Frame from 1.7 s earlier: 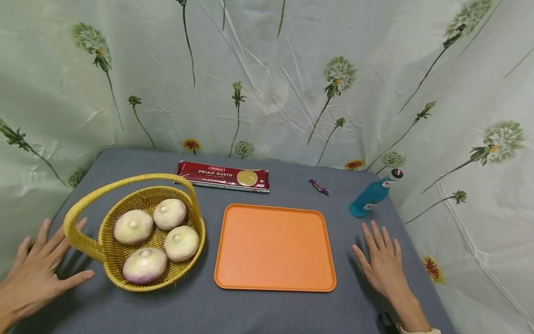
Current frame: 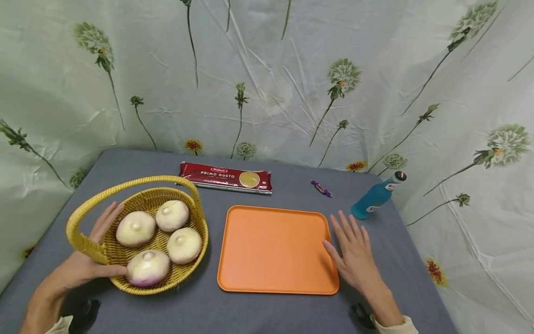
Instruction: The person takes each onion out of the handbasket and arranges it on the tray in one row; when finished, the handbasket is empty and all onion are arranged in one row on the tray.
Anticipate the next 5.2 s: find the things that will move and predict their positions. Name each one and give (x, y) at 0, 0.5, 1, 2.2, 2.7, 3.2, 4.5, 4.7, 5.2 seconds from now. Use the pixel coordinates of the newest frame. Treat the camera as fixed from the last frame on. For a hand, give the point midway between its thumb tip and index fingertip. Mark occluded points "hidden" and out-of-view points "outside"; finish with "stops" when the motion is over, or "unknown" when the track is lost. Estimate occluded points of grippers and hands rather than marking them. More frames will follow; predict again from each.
right hand: (325, 232) (312, 231) (294, 228) (225, 236) (202, 242) (185, 243) (166, 247) stops

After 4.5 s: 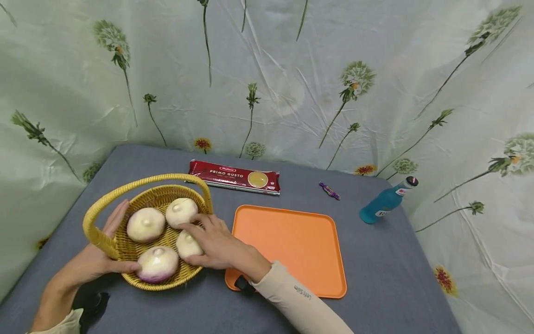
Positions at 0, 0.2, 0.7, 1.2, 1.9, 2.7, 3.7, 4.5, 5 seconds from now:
white and purple onion: (192, 245) (192, 244) (191, 245) (191, 244) (191, 243) (197, 239) (226, 234) (245, 232) (247, 233)
right hand: (176, 244) (176, 244) (176, 244) (176, 244) (178, 244) (186, 241) (213, 237) (233, 234) (236, 235)

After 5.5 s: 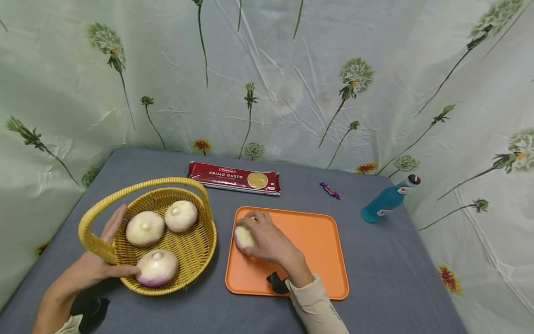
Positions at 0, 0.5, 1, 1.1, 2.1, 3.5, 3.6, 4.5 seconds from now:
right hand: (235, 239) (233, 241) (232, 241) (232, 241) (227, 239) (170, 258) (163, 257) (149, 265)

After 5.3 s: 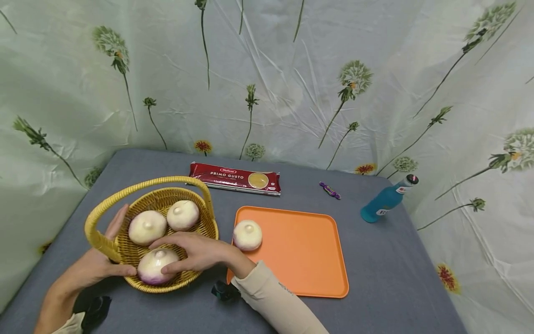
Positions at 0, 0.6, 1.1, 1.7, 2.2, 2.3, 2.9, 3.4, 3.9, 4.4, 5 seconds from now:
large white and purple onion: (159, 267) (159, 267) (159, 267) (160, 267) (159, 267) (159, 265) (159, 258) (166, 253) (185, 247) (213, 241) (247, 236)

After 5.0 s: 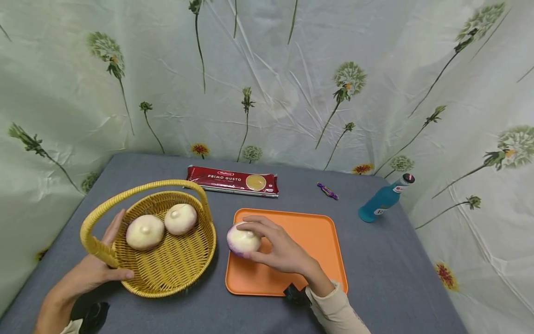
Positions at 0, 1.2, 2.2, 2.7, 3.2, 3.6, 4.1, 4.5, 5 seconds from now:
large white and purple onion: (244, 238) (272, 227) (277, 234) (276, 236) stops
right hand: (236, 244) (265, 230) (268, 234) (267, 236) (266, 238) (266, 238) (261, 234) (249, 233) (223, 238)

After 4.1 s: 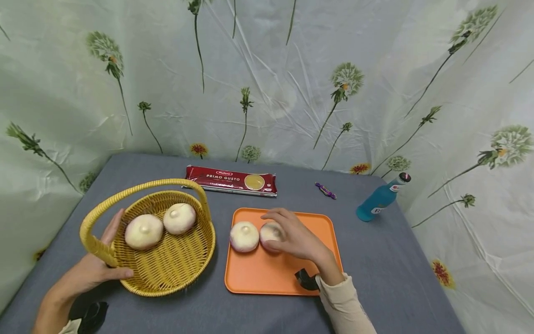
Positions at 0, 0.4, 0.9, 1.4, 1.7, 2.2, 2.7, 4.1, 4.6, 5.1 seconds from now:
white and purple onion: (179, 218) (179, 218) (179, 218) (179, 218) (179, 218) (179, 218) (177, 221) (177, 235) (176, 238) (181, 241)
right hand: (260, 232) (248, 232) (223, 237) (189, 248) (178, 248) (162, 242) (160, 233) (164, 241) (164, 245) (168, 249)

